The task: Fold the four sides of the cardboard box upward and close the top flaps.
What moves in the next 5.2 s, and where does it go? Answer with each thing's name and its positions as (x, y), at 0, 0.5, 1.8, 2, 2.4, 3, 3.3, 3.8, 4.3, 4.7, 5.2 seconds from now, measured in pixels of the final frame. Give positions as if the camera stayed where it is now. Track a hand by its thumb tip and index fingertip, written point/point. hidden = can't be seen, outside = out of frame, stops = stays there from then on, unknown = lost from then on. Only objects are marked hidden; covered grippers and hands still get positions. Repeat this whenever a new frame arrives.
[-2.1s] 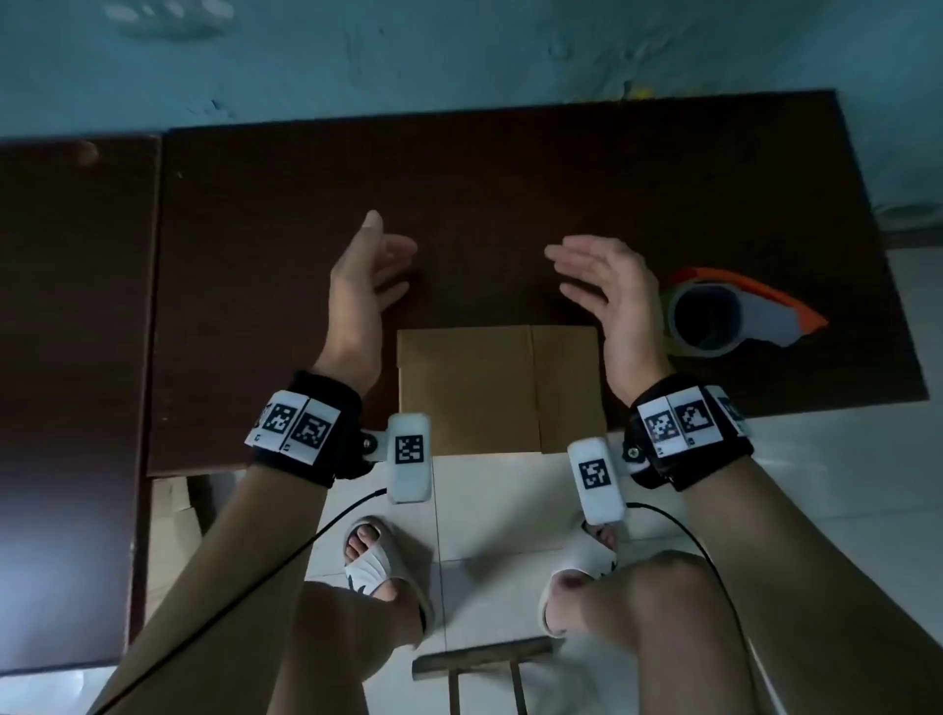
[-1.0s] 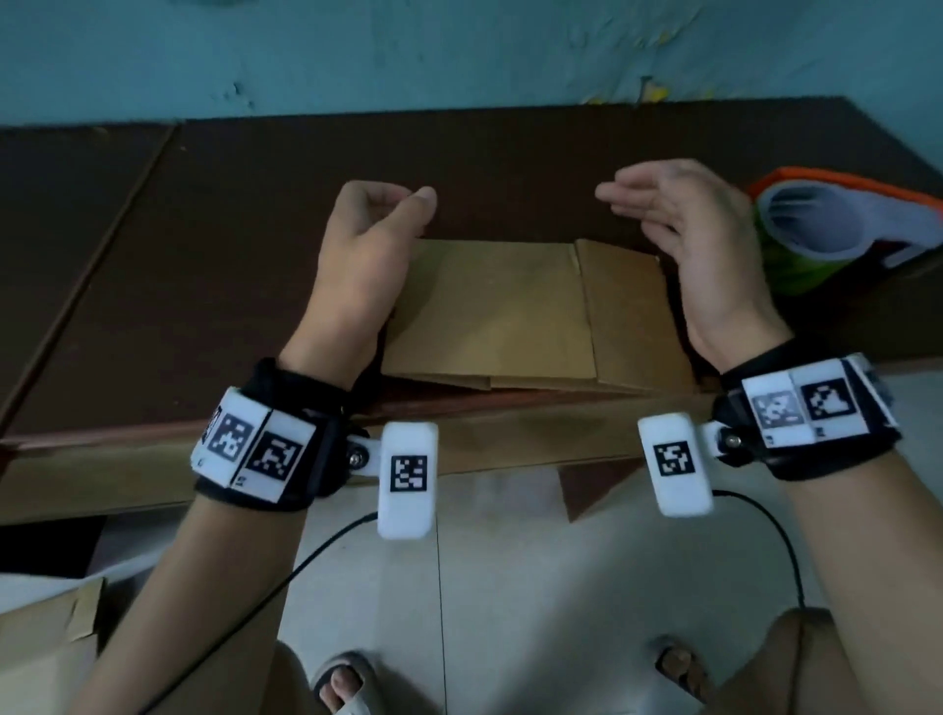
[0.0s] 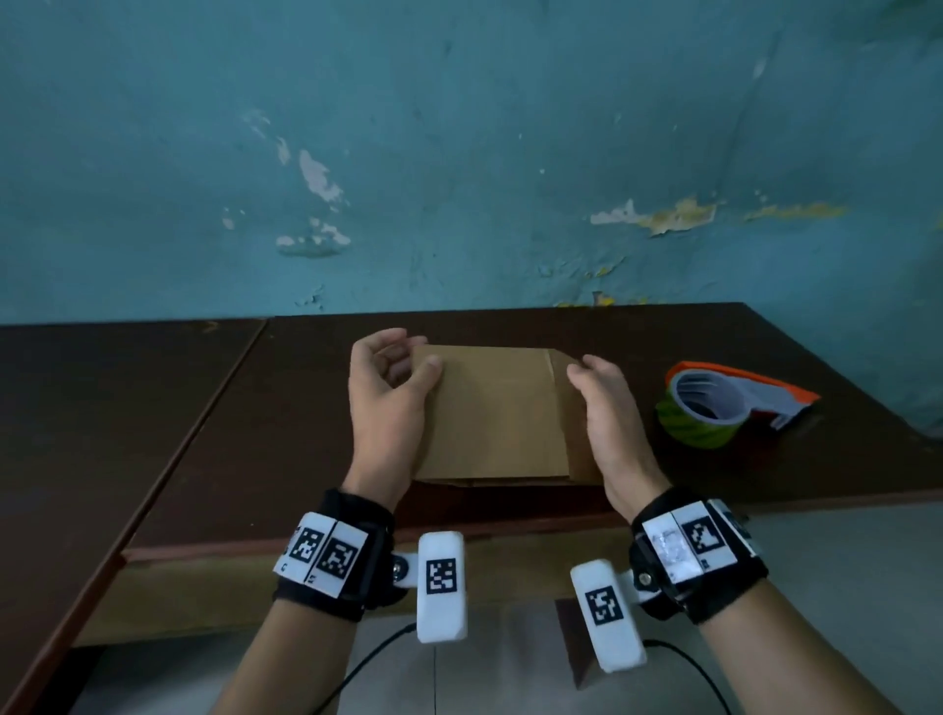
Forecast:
brown cardboard box: (504, 416) (507, 404) (526, 424) (526, 422) (517, 420) stops
left hand: (433, 362)/(405, 336) (410, 330)/(440, 328) (461, 390)/(472, 366) (465, 395)/(475, 363) (457, 389)/(484, 362) (468, 402)/(486, 351) (479, 385)/(492, 361) (484, 398)/(503, 348) (446, 340)/(490, 337) (436, 363)/(460, 333) (444, 365)/(462, 347)
right hand: (576, 363)/(583, 347) (580, 362)/(573, 320) (606, 367)/(586, 344) (611, 370)/(593, 355) (593, 367)/(594, 357) (593, 364)/(589, 362) (593, 357)/(591, 358) (581, 359)/(581, 361) (556, 380)/(575, 358) (550, 395)/(575, 363) (548, 397)/(577, 367)

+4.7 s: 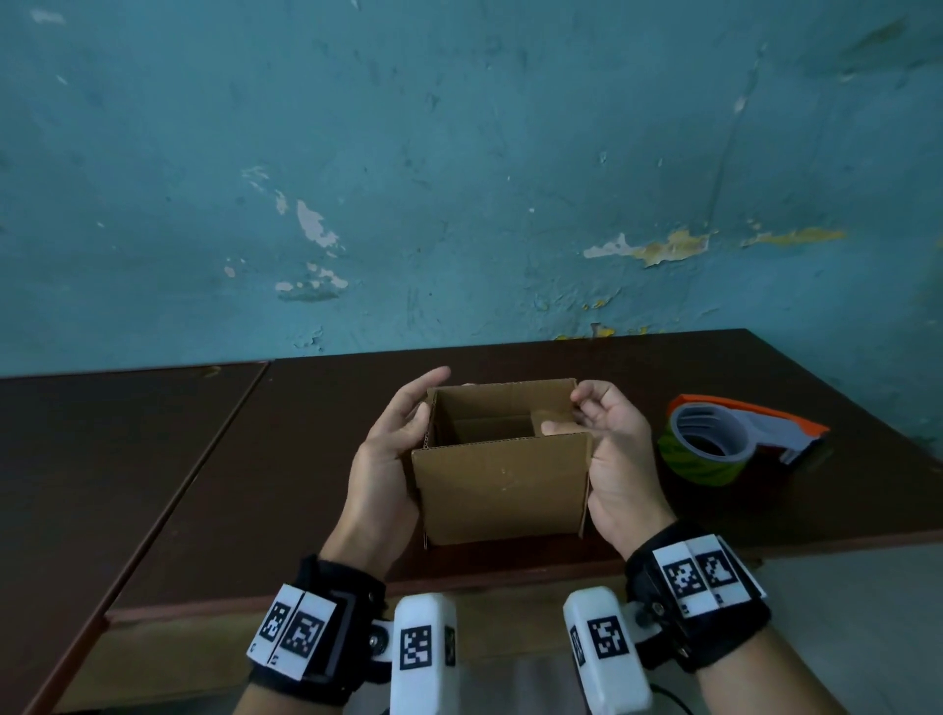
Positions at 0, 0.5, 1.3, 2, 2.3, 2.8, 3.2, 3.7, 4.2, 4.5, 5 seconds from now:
left hand: (424, 408)/(448, 376) (431, 411)/(451, 389) (473, 436)/(468, 408) (481, 451)/(464, 390) (481, 441)/(465, 395) (480, 443)/(467, 397) (478, 440)/(465, 401) (479, 453)/(459, 428) (476, 433)/(461, 444) (468, 432)/(465, 417) (464, 441)/(470, 424)
right hand: (542, 436)/(566, 403) (541, 438)/(568, 406) (542, 436)/(566, 405) (545, 436)/(563, 405) (573, 406)/(576, 398) (576, 390)/(558, 385) (569, 392)/(549, 384) (548, 418)/(541, 395) (537, 426)/(538, 402) (536, 432)/(541, 409) (539, 436)/(532, 412)

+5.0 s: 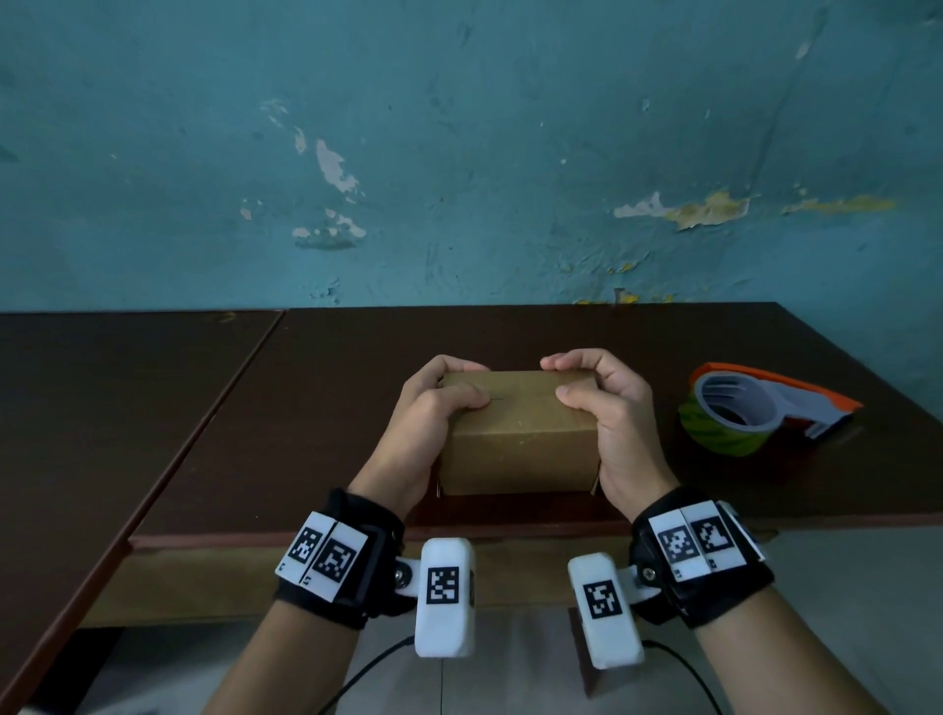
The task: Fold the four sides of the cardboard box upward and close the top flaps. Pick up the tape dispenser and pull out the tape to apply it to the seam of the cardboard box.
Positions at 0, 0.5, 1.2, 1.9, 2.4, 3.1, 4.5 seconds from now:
brown cardboard box: (520, 432) (520, 433) (522, 433) (528, 431) (528, 431) (545, 432) (541, 436)
orange tape dispenser: (760, 407) (760, 407) (760, 407) (764, 400) (761, 392) (638, 303) (546, 315)
left hand: (483, 395)/(490, 378) (482, 394)/(491, 377) (494, 386)/(491, 377) (499, 388)/(494, 375) (500, 388)/(495, 377) (520, 391)/(510, 379) (438, 329)/(458, 395)
right hand: (561, 393)/(556, 369) (560, 395)/(558, 376) (561, 396)/(560, 374) (683, 382)/(719, 386) (697, 398)/(712, 406) (724, 290)/(671, 275) (619, 281)/(588, 281)

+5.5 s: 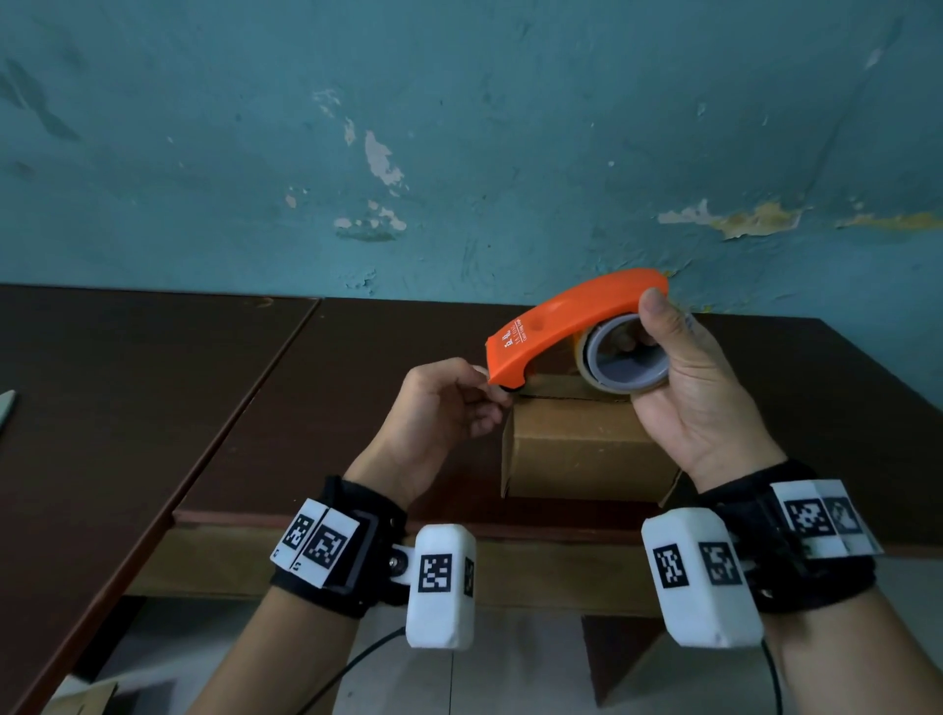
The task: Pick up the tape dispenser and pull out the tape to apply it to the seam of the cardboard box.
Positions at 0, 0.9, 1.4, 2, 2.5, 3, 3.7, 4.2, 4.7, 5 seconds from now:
orange tape dispenser: (589, 327) (567, 336) (555, 335) (560, 333) (573, 337) (581, 340) stops
left hand: (479, 384)/(499, 398) (467, 372)/(464, 405) (443, 368)/(438, 402) (442, 383)/(441, 416) (425, 382)/(420, 412) (461, 419)/(457, 452) (503, 429)/(490, 465) (506, 431)/(477, 442) (584, 419)/(542, 365) (567, 416)/(543, 377)
right hand: (650, 302)/(623, 302) (620, 314)/(601, 309) (600, 339)/(599, 313) (598, 369)/(612, 322) (617, 383)/(617, 325) (629, 378)/(637, 325) stops

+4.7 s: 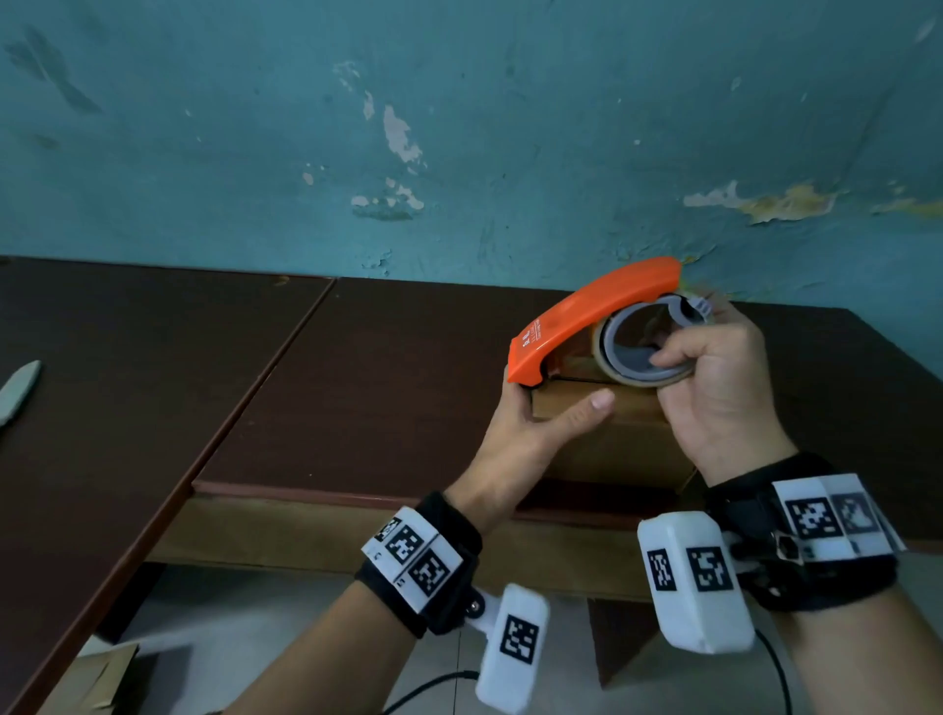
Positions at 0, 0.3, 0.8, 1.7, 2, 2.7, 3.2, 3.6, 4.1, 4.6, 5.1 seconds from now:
brown cardboard box: (609, 431) (607, 432) (609, 432) (622, 429) (623, 429) (626, 427) (623, 424) (624, 424) (623, 424) (628, 420) (631, 420)
orange tape dispenser: (609, 320) (607, 320) (608, 320) (636, 331) (639, 331) (673, 327) (668, 324) (670, 331) (674, 340) (676, 329) (679, 329)
left hand: (605, 402)/(562, 347) (586, 398)/(562, 359) (591, 398)/(583, 350) (597, 399)/(564, 359) (592, 399)/(562, 360) (604, 410)/(562, 354) (544, 353)/(566, 347) (552, 352)/(579, 348) (553, 352)/(572, 346) (623, 416)/(587, 348) (628, 415)/(590, 349)
right hand: (657, 361)/(667, 307) (660, 360)/(666, 306) (655, 360)/(661, 307) (682, 364)/(681, 293) (686, 364)/(683, 287) (722, 364)/(716, 283) (715, 350)/(712, 263) (709, 345)/(711, 324) (692, 365)/(689, 366) (700, 355)/(689, 367) (706, 356)/(696, 368)

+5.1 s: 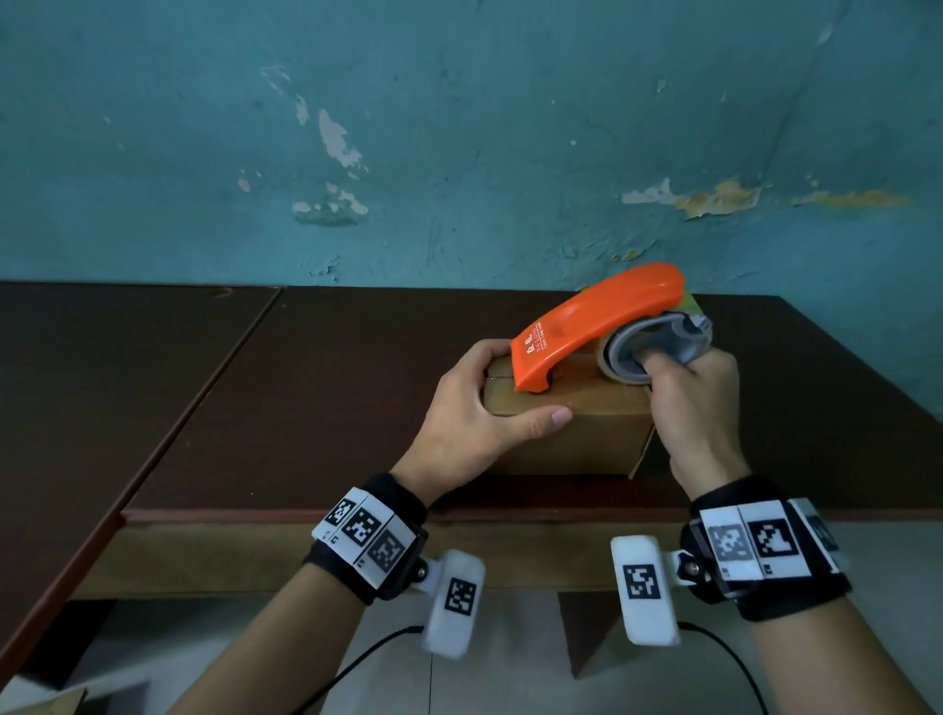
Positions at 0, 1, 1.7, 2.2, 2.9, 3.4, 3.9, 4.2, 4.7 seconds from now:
orange tape dispenser: (611, 324) (654, 312) (665, 309) (658, 316) (660, 320) (661, 319) (664, 311) (658, 306) (672, 314)
left hand: (563, 411)/(529, 348) (565, 411)/(526, 329) (564, 410)/(529, 334) (563, 413)/(537, 330) (511, 357)/(535, 352) (598, 380)/(547, 310) (614, 432)/(556, 312) stops
right hand: (638, 349)/(628, 362) (698, 330)/(686, 297) (703, 323)/(700, 316) (710, 333)/(697, 299) (709, 337)/(709, 303) (709, 338)/(699, 306) (676, 326)/(680, 313) (662, 326)/(663, 315) (686, 342)/(690, 328)

